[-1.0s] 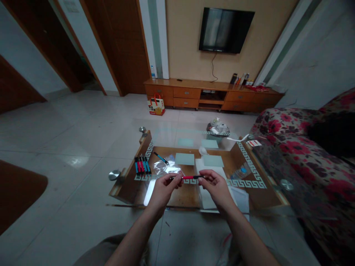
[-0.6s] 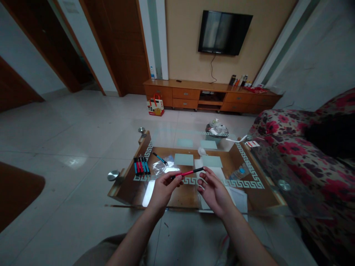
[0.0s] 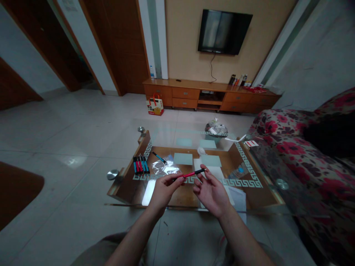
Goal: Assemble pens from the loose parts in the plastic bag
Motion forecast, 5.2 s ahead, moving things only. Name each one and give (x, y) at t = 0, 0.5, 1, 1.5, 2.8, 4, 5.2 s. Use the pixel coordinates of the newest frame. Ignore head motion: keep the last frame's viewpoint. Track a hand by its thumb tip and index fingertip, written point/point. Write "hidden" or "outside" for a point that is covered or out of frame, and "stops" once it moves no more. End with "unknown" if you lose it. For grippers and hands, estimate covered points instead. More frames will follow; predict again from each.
red pen with black grip: (188, 175) (188, 175) (187, 176) (187, 176) (182, 172) (181, 171) (182, 175)
left hand: (183, 179)/(183, 175) (183, 180)/(183, 175) (183, 179)/(183, 174) (183, 180)/(182, 175) (179, 177)/(178, 172) (177, 176)/(176, 172) (177, 173)/(178, 176)
right hand: (206, 173)/(203, 165) (204, 173)/(201, 167) (203, 173)/(199, 169) (203, 174)/(198, 170) (210, 179)/(207, 172) (204, 176)/(201, 174) (202, 175)/(201, 173)

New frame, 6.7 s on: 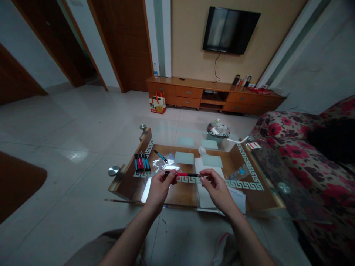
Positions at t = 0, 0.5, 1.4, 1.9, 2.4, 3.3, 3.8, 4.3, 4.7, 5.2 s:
red pen with black grip: (183, 174) (184, 177) (184, 177) (188, 177) (192, 180) (238, 182) stops
blue pen: (160, 155) (160, 155) (160, 155) (160, 155) (160, 155) (160, 155) (160, 155) (160, 155) (162, 161) (166, 171)
left hand: (176, 172)/(177, 174) (178, 173)/(179, 176) (178, 173)/(178, 176) (182, 178)/(182, 177) (188, 186)/(189, 182) (172, 185)/(175, 181) (171, 173)/(172, 166) (173, 172)/(172, 162) (172, 175)/(172, 171) (173, 186)/(174, 185)
right hand: (203, 177)/(200, 175) (203, 178)/(200, 181) (201, 179)/(199, 187) (205, 175)/(204, 185) (199, 179)/(195, 182) (236, 180)/(238, 183) (235, 179)/(238, 182) (222, 175)/(224, 175) (221, 180)/(222, 181) (219, 183)/(220, 184)

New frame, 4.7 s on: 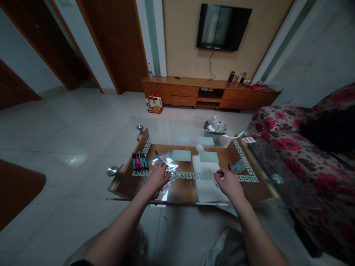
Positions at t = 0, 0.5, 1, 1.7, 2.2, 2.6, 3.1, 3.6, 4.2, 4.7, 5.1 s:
blue pen: (159, 159) (163, 168) (165, 168) (179, 177) (184, 183) stops
left hand: (170, 172)/(169, 168) (171, 182)/(172, 181) (164, 180)/(170, 177) (174, 182)/(182, 177) (182, 185)/(184, 183) stops
right hand: (217, 174)/(218, 175) (214, 177)/(216, 178) (214, 177)/(215, 178) (202, 174)/(201, 177) (195, 176)/(194, 187) (193, 177)/(192, 188) (193, 179)/(191, 187) (192, 180)/(192, 187) (196, 176)/(196, 188) (194, 180)/(193, 180) (195, 179)/(194, 178)

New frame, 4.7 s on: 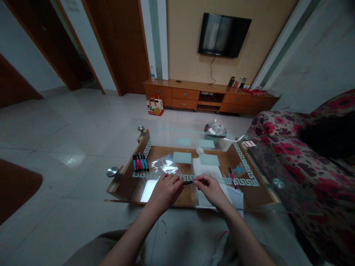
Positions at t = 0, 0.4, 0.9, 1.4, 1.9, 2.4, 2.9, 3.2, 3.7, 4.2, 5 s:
small black pen tip cone: hidden (194, 180) (198, 183) (195, 188) stops
right hand: (195, 181)/(194, 182) (196, 181)/(195, 180) (200, 184)/(199, 184) (199, 190)/(196, 189) (198, 184)/(196, 182) (191, 183)/(191, 195) (190, 184)/(189, 194) (190, 184)/(190, 194) (191, 187)/(190, 190) (193, 183)/(192, 180) (203, 190)/(199, 187)

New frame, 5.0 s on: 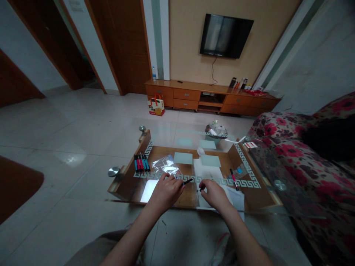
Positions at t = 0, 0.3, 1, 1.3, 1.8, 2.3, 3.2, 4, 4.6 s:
blue pen: (184, 183) (184, 184) (187, 189) (188, 189) (188, 189) (187, 187) (187, 188) (187, 187) (189, 183)
black pen grip sleeve: hidden hidden hidden hidden hidden hidden (190, 188) (191, 186) (194, 181)
left hand: (183, 185)/(182, 186) (183, 186)/(182, 186) (185, 189)/(184, 190) (184, 191)/(184, 191) (187, 192)/(185, 192) (187, 191)/(185, 190) (186, 190)/(185, 190) (185, 190)/(184, 189) (184, 188)/(189, 182)
right hand: (205, 191)/(200, 188) (205, 192)/(201, 189) (201, 178)/(197, 181) (194, 183)/(192, 198) (193, 189)/(193, 197) (195, 182)/(194, 194) (194, 185)/(195, 190) (196, 183)/(196, 186) (199, 181)/(198, 178)

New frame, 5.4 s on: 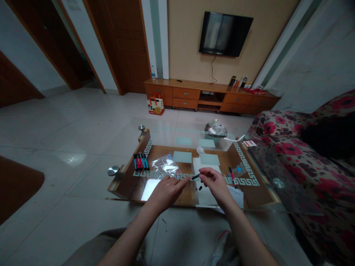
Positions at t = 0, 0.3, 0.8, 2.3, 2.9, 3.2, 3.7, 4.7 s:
black pen grip sleeve: (195, 177) (203, 171) (199, 182) (204, 188) (204, 188) (204, 188) (204, 188) hidden
left hand: (180, 186)/(189, 178) (179, 186)/(188, 179) (179, 186)/(187, 179) (179, 186)/(187, 179) (182, 188)/(186, 185) (180, 185)/(183, 184) (180, 186)/(184, 185) (180, 188)/(190, 182)
right hand: (200, 175)/(200, 171) (208, 170)/(207, 169) (205, 182)/(202, 180) (211, 183)/(206, 177) (196, 184)/(195, 185) (205, 175)/(204, 176) (206, 178)/(206, 182) (198, 183)/(198, 185)

